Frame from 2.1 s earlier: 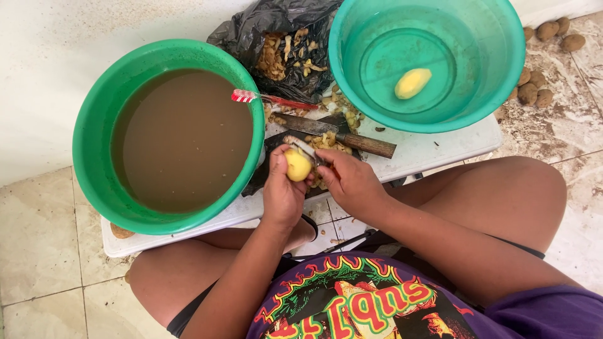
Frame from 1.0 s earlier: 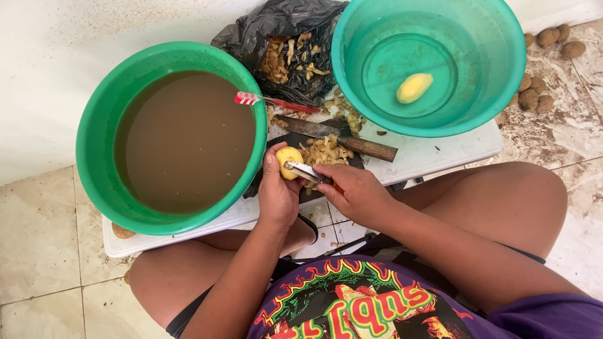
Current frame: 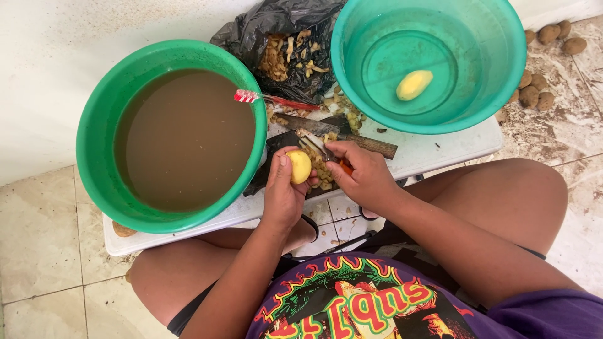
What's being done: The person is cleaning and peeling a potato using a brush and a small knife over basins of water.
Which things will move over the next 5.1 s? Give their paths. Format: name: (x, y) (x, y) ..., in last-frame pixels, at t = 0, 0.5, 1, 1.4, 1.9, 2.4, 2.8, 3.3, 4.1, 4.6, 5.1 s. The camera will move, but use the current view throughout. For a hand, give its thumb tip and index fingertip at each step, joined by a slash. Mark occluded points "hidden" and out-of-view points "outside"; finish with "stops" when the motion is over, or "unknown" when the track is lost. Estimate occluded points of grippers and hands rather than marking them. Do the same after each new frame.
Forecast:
small round yellow potato: (299, 167) (296, 168) (299, 169) (295, 163) (309, 173) (295, 163) (299, 168) (302, 170) (302, 169) (295, 167) (291, 161)
metal peeler with orange handle: (328, 156) (316, 170) (327, 153) (317, 178) (319, 157) (322, 165) (317, 168) (316, 165) (317, 159) (327, 144) (317, 170)
left hand: (283, 158)/(295, 148) (278, 160)/(288, 151) (283, 157)/(296, 149) (277, 158)/(286, 150) (294, 165)/(300, 157) (277, 155)/(291, 146) (284, 156)/(293, 148) (291, 164)/(297, 152) (288, 164)/(292, 152) (283, 163)/(287, 151) (270, 155)/(283, 146)
right hand: (328, 161)/(328, 143) (320, 175)/(313, 163) (332, 159)/(326, 143) (322, 184)/(319, 172) (327, 164)/(319, 151) (324, 173)/(324, 157) (321, 175)/(321, 162) (322, 172)/(319, 160) (323, 167)/(320, 152) (337, 151)/(322, 141) (322, 177)/(318, 164)

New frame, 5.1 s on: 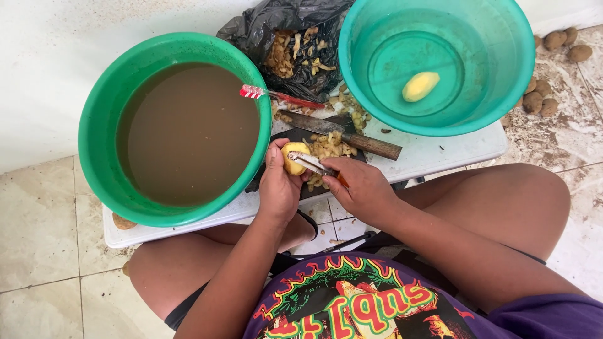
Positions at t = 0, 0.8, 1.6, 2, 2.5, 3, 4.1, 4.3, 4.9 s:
small round yellow potato: (295, 158) (312, 172) (306, 161) (305, 160) (304, 154) (303, 157) (293, 164) (296, 163) (299, 158)
metal peeler with orange handle: (321, 169) (327, 162) (339, 146) (338, 144) (345, 132) (333, 152) (322, 161) (336, 146) (330, 158)
left hand: (275, 151)/(287, 143) (290, 160)/(301, 157) (294, 156)/(301, 143) (288, 155)/(299, 143) (293, 154)/(297, 142) (310, 164)/(299, 141) (317, 165)/(293, 152) (319, 171)/(292, 148) (281, 152)/(297, 137)
right hand: (326, 176)/(323, 162) (332, 170)/(331, 156) (343, 159)/(326, 144) (342, 158)/(325, 137) (350, 149)/(334, 135) (339, 161)/(336, 147) (331, 173)/(328, 161) (343, 164)/(328, 141) (334, 168)/(329, 144)

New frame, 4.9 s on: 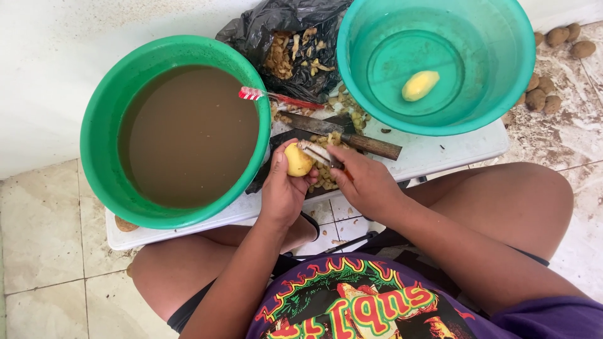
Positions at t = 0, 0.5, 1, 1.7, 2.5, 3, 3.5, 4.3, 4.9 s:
metal peeler with orange handle: (329, 160) (323, 163) (317, 172) (327, 157) (319, 169) (316, 174) (332, 150) (340, 154) (318, 174)
right hand: (333, 170)/(329, 146) (324, 172)/(320, 152) (319, 177)/(315, 158) (331, 165)/(326, 144) (323, 179)/(315, 152) (321, 183)/(315, 166) (340, 159)/(329, 139) (343, 161)/(339, 125) (321, 181)/(316, 163)

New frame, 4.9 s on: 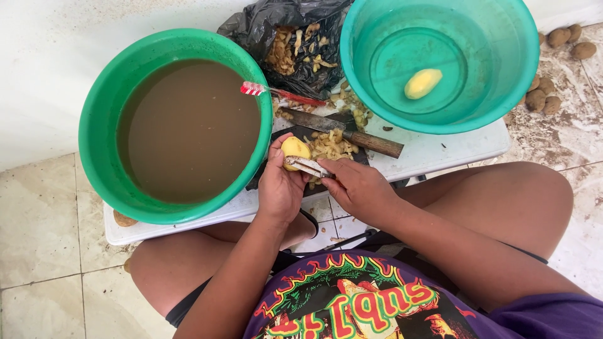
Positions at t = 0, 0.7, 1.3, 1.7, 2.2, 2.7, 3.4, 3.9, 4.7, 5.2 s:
small round yellow potato: (295, 153) (299, 156) (304, 162) (308, 166) (301, 160) (309, 164) (314, 165) (306, 159) (305, 162) (310, 169)
metal peeler with orange handle: (320, 170) (324, 161) (323, 165) (336, 142) (325, 164) (341, 147) (332, 151) (342, 147) (323, 164) (326, 163)
left hand: (281, 154)/(290, 137) (285, 155)/(290, 141) (290, 160)/(296, 146) (295, 166)/(300, 149) (290, 162)/(291, 145) (299, 168)/(301, 149) (308, 172)/(302, 155) (293, 163)/(300, 144) (284, 153)/(299, 140) (290, 154)/(304, 148)
right hand: (323, 177)/(318, 159) (329, 172)/(328, 150) (330, 172)/(329, 149) (342, 151)/(327, 144) (330, 174)/(328, 154) (343, 152)/(335, 127) (338, 161)/(335, 137) (347, 150)/(340, 121) (326, 174)/(325, 154) (332, 171)/(326, 150)

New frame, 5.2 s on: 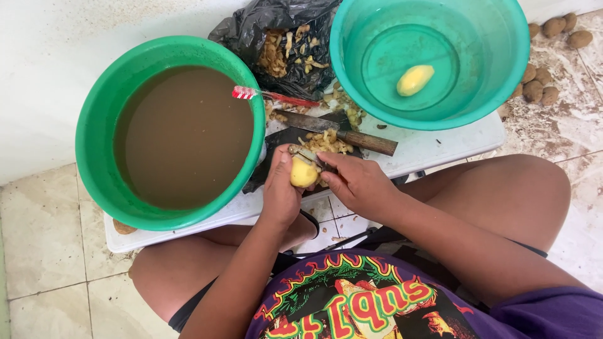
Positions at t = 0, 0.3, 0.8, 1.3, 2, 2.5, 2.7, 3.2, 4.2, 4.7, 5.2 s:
small round yellow potato: (304, 170) (295, 167) (294, 163) (294, 163) (309, 175) (299, 161) (301, 160) (298, 160) (308, 162) (294, 155) (301, 159)
metal peeler with orange handle: (319, 164) (323, 160) (332, 154) (317, 173) (325, 160) (336, 145) (342, 143) (345, 143) (343, 146) (322, 164) (330, 155)
left hand: (284, 156)/(298, 150) (274, 154)/(289, 149) (269, 152)/(286, 148) (270, 151)/(285, 148) (283, 157)/(298, 157) (286, 153)/(296, 145) (287, 154)/(299, 141) (280, 153)/(291, 138) (315, 176)/(306, 142) (302, 171)/(292, 141) (318, 172)/(296, 140)
right hand: (326, 172)/(319, 151) (328, 165)/(324, 145) (333, 161)/(332, 141) (318, 180)/(316, 160) (328, 164)/(322, 147) (337, 158)/(334, 132) (329, 161)/(340, 124) (331, 157)/(345, 140) (338, 164)/(343, 138) (326, 172)/(320, 150) (333, 160)/(331, 140)

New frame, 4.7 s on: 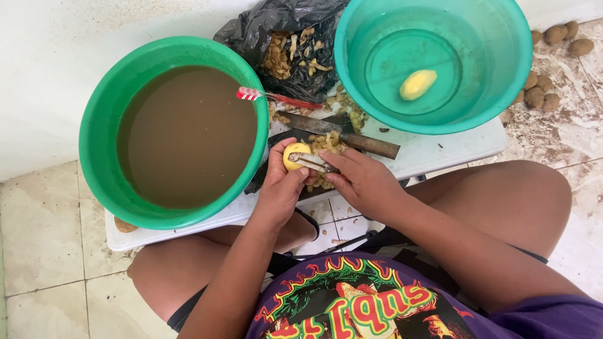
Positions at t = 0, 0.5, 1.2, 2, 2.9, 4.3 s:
small round yellow potato: (297, 157) (304, 161) (291, 154) (303, 163) (303, 159) (304, 171)
metal peeler with orange handle: (324, 167) (333, 157) (318, 172) (328, 144) (340, 146) (339, 141)
left hand: (305, 173)/(295, 143) (321, 174)/(299, 142) (270, 149)/(288, 136) (286, 156)/(298, 143) (292, 162)/(296, 140) (288, 166)/(289, 158)
right hand: (329, 174)/(323, 153) (335, 163)/(334, 142) (324, 179)/(320, 164) (329, 155)/(329, 142) (340, 154)/(340, 136) (345, 148)/(347, 137)

